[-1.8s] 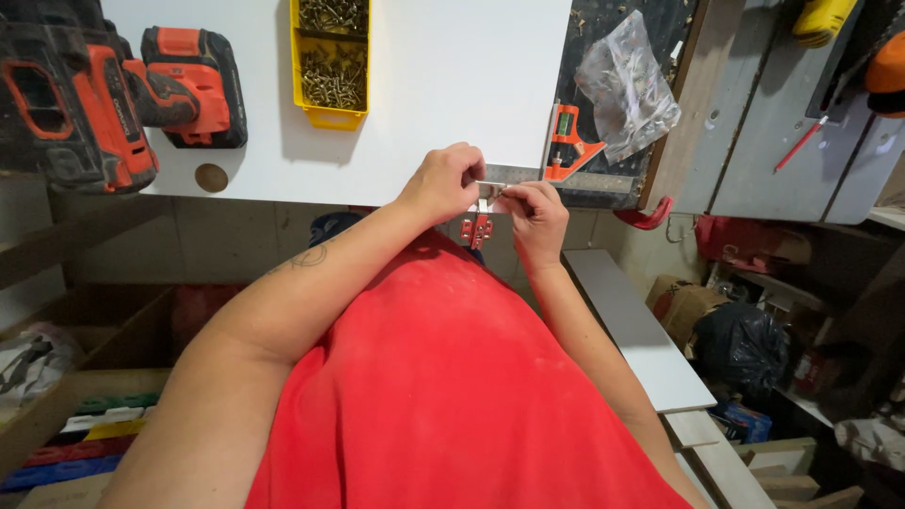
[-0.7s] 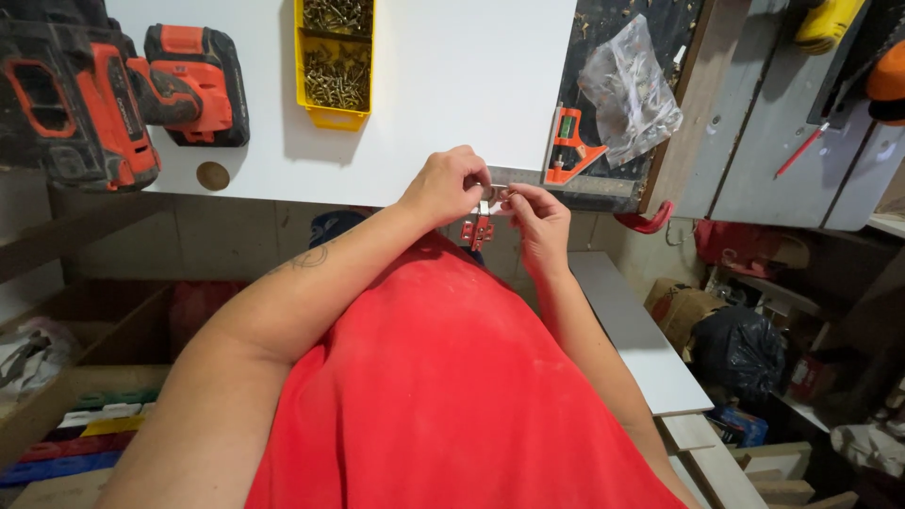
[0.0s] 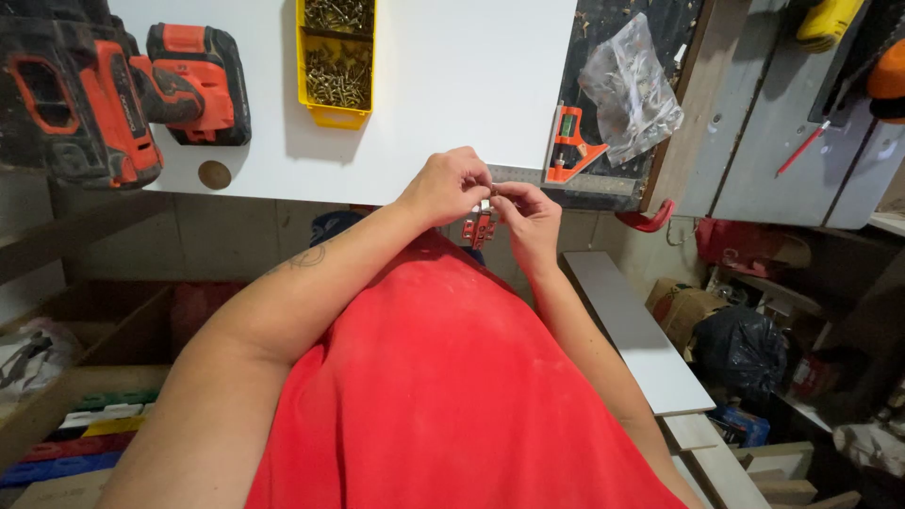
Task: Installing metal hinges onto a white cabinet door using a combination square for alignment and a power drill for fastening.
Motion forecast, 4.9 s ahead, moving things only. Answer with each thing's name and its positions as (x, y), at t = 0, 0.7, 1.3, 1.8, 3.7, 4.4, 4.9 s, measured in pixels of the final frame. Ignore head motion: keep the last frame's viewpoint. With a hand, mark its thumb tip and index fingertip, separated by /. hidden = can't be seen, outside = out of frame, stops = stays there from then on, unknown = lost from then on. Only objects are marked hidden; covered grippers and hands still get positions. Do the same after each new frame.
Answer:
orange and black cordless drill: (119, 96) (119, 96) (119, 96) (119, 96) (94, 80) (412, 254) (410, 253)
left hand: (487, 191)/(489, 190) (487, 187)/(487, 185) (486, 186)/(486, 186) (484, 185)/(486, 189) (112, 80)/(107, 74) (439, 268)/(443, 255) (439, 273)/(425, 238)
right hand: (491, 196)/(496, 187) (508, 195)/(509, 193) (509, 192)/(510, 190) (506, 193)/(508, 191) (514, 188)/(510, 186) (504, 197)/(504, 202) (507, 197)/(509, 204)

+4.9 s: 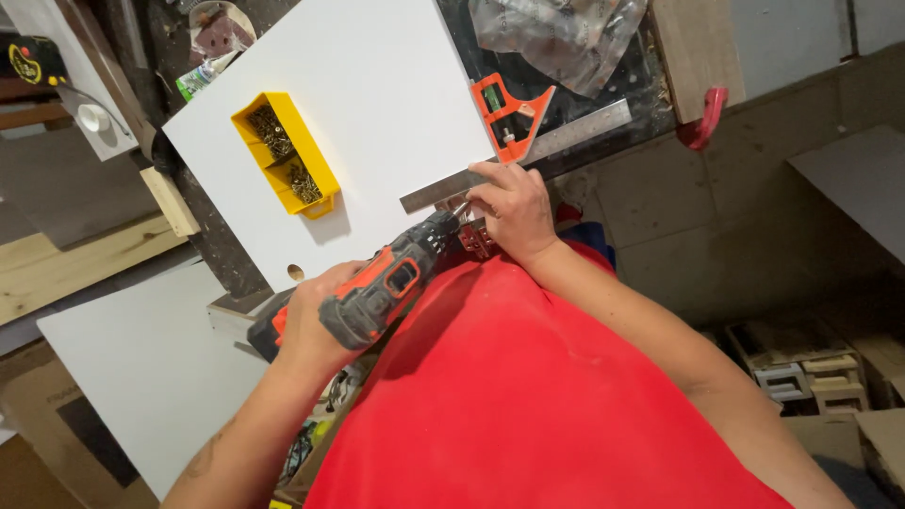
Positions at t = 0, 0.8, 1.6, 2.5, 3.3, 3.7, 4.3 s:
orange and black cordless drill: (371, 294) (387, 277) (395, 274) (395, 270) (407, 276) (355, 269) (307, 97)
left hand: (387, 306)/(373, 278) (390, 292)/(382, 263) (387, 298)/(383, 263) (389, 301)/(382, 262) (406, 303)/(392, 270) (386, 290)/(366, 269) (321, 99)/(310, 65)
right hand: (469, 196)/(473, 202) (468, 197)/(473, 200) (473, 200)/(465, 183) stops

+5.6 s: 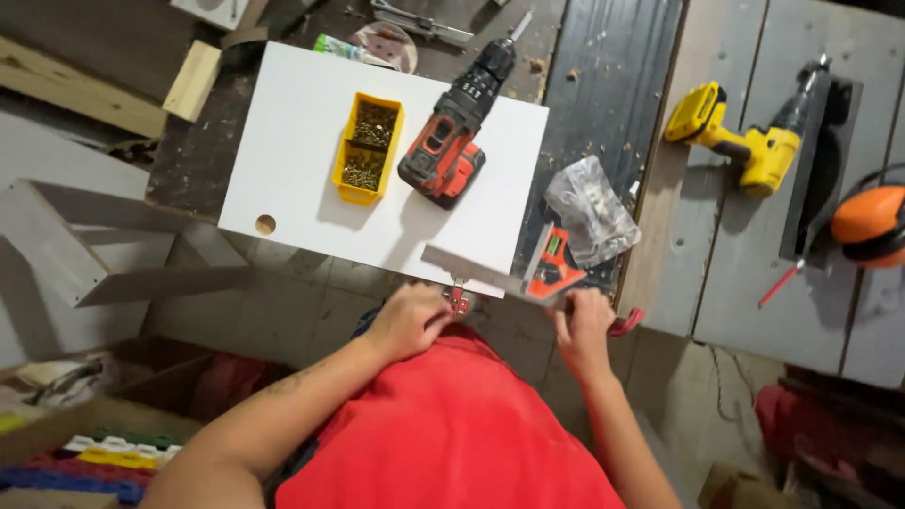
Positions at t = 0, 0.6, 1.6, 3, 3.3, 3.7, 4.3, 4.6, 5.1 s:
orange combination square: (544, 276) (371, 296) (218, 210) (212, 206) (203, 208) stops
clear plastic bag: (591, 211) (591, 211) (591, 211) (591, 210) (587, 215) (619, 208) (628, 177) (611, 122) (611, 122)
metal cabinet hinge: hidden hidden hidden hidden hidden hidden (554, 165) (554, 165) (542, 229)
left hand: (451, 318)/(450, 311) (402, 313)/(391, 285) (221, 203)/(223, 192) (209, 196)/(206, 177) (317, 241)/(324, 230) (474, 261)/(477, 251) (411, 283)/(411, 284) (359, 276)/(363, 278) (284, 278)/(293, 274)
right hand: (554, 313)/(562, 300) (387, 329)/(390, 307) (270, 255)/(262, 207) (599, 235)/(610, 254) (601, 234)/(611, 238) (650, 221)/(654, 228) (625, 201)/(656, 190) (639, 171)/(679, 170) (540, 238)/(536, 239)

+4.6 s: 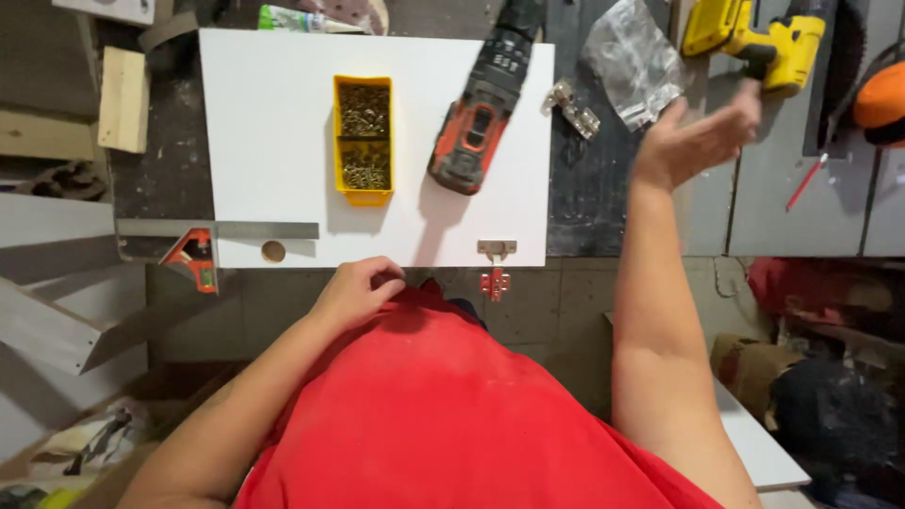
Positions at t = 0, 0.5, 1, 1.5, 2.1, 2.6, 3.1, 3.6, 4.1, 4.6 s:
orange combination square: (194, 247) (194, 247) (206, 241) (218, 247) (222, 252) (226, 254) (222, 254) (183, 240) stops
metal cabinet hinge: (571, 107) (575, 185) (298, 283) (291, 267) (275, 267) (272, 275) stops
left hand: (400, 284)/(403, 283) (319, 304)/(326, 296) (208, 256)/(191, 228) (198, 299)/(199, 214) (193, 295)/(196, 219) (195, 296)/(202, 223) (194, 298)/(196, 222) (239, 268)/(231, 229) (381, 171)/(376, 165) (357, 159)/(364, 155)
right hand: (670, 98)/(723, 93) (574, 194)/(571, 196) (311, 298)/(307, 298) (296, 280)/(295, 286) (283, 281)/(284, 286) (279, 267)/(275, 262) (267, 239)/(250, 222) (269, 240)/(263, 225) (270, 234)/(273, 227) (274, 232)/(276, 231)

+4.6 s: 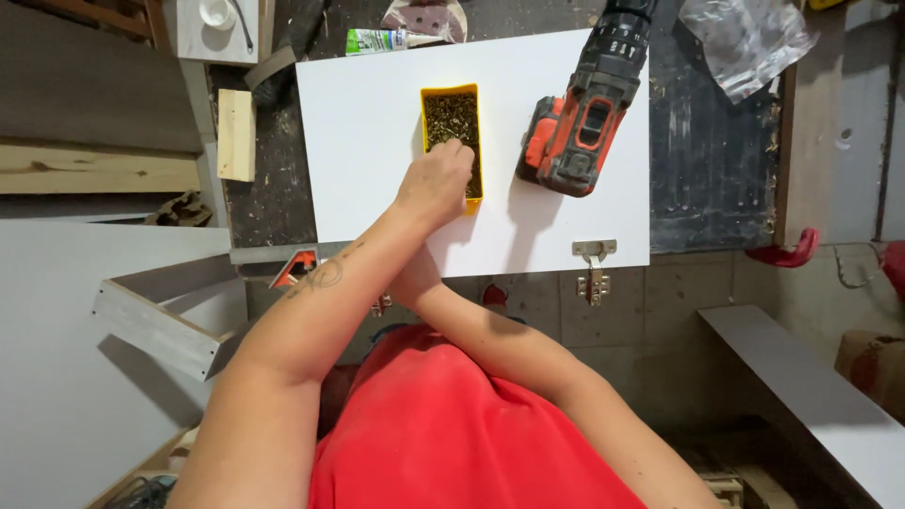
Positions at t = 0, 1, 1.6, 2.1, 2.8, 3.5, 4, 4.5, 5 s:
orange and black cordless drill: (587, 120) (587, 120) (552, 135) (255, 359) (285, 344) (278, 343) (268, 329) (277, 327) (271, 340)
left hand: (455, 176)/(462, 172) (403, 227)/(391, 201) (563, 135)/(552, 97) (280, 377)/(269, 384) (314, 364)/(309, 373) (305, 359)/(302, 365) (287, 367)/(279, 360) (270, 356)/(267, 337) (264, 372)/(260, 349)
right hand: (376, 252)/(377, 251) (376, 261)/(377, 261) (374, 259)/(372, 257) (378, 262)/(371, 258) (370, 258)/(367, 256) (372, 257)/(366, 258) (368, 266)/(365, 263) (370, 267)/(365, 265) (362, 271)/(368, 267)

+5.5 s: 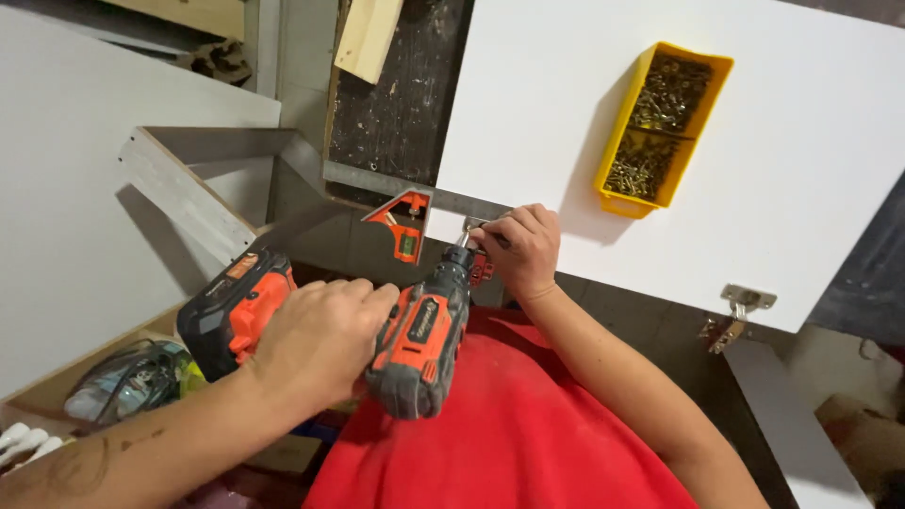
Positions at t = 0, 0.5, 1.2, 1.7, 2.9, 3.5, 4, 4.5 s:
orange and black cordless drill: (403, 336) (405, 331) (407, 328) (406, 329) (404, 320) (405, 325) (409, 318) (414, 310)
left hand: (363, 327)/(386, 302) (357, 324)/(383, 299) (353, 324)/(379, 304) (374, 330)/(378, 316) (376, 315)/(376, 311) (380, 338)/(378, 317) (388, 326)/(381, 314) (405, 326)/(394, 310)
right hand: (474, 228)/(488, 231) (471, 221)/(490, 232) (474, 221)/(488, 226) (474, 222)/(477, 225) (492, 217)/(487, 205) stops

